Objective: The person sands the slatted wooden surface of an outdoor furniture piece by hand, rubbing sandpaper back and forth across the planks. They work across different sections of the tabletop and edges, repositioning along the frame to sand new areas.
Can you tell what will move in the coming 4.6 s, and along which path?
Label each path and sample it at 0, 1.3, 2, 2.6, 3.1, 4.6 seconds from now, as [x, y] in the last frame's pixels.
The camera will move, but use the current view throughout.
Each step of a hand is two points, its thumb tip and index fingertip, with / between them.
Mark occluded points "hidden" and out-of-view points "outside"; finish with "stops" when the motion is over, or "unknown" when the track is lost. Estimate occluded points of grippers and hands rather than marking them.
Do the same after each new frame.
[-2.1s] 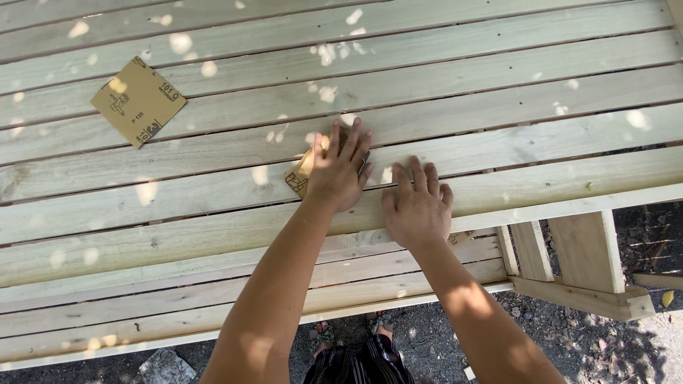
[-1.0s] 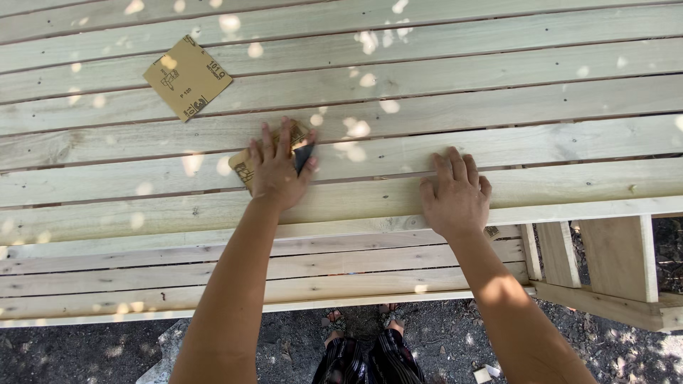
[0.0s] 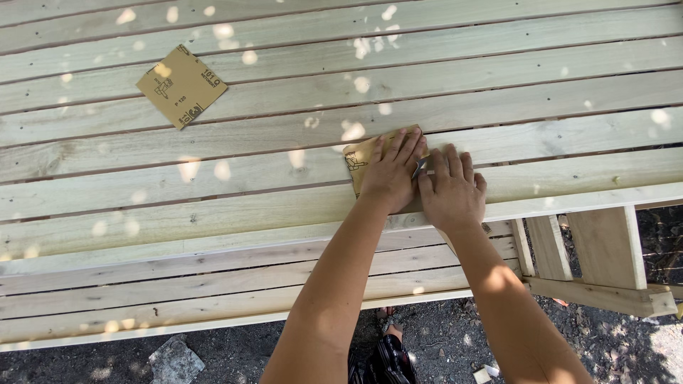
folded tan sandpaper sheet: [382, 160] [356, 165] [363, 164] [328, 165] [366, 164] [392, 164]
left hand: [420, 169]/[423, 137] [365, 183]/[375, 181] [371, 180]/[384, 172] [340, 183]/[348, 176] [378, 182]/[386, 175] [395, 182]/[405, 178]
right hand: [425, 175]/[437, 149] [433, 173]/[443, 150] [478, 162]/[489, 144] stops

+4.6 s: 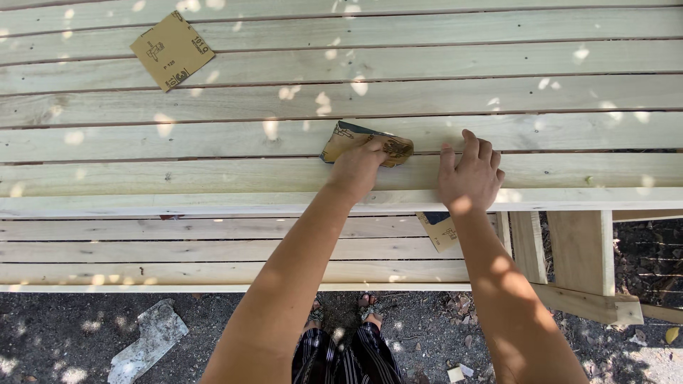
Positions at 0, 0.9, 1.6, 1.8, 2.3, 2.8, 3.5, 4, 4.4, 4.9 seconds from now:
folded tan sandpaper sheet: [366, 145] [393, 140] [341, 144] [392, 143] [299, 143] [313, 141] [293, 143] [169, 148] [286, 143] [242, 127]
left hand: [367, 163]/[378, 160] [406, 160]/[415, 159] [358, 157]/[369, 152] [401, 161]/[410, 156] [320, 158]/[331, 152] [321, 160]/[335, 155] [306, 162]/[321, 155] [198, 156]/[199, 149] [302, 161]/[315, 154] [257, 151]/[255, 116]
right hand: [446, 147]/[466, 132] [465, 149]/[478, 131] [486, 149]/[505, 132] [482, 150]/[503, 131] [397, 156]/[415, 134] [356, 154]/[375, 134] [359, 155]/[381, 138] [359, 156]/[381, 139] stops

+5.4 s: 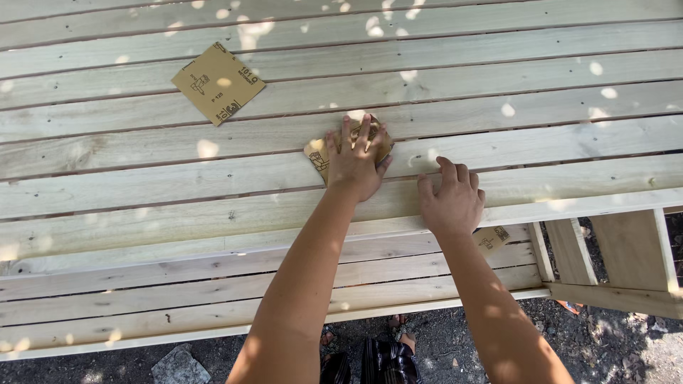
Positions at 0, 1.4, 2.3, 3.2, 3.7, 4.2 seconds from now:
folded tan sandpaper sheet: [346, 150] [347, 147] [273, 161] [340, 161] [354, 155] [351, 133]
left hand: [392, 157]/[384, 126] [384, 155]/[382, 133] [309, 167]/[304, 143] [379, 167]/[379, 148] [385, 170]/[390, 149] [362, 152]/[369, 147]
right hand: [424, 178]/[442, 159] [431, 174]/[443, 159] [417, 177]/[435, 157] [413, 183]/[426, 159] [417, 161]/[425, 137] [421, 150]/[427, 130]

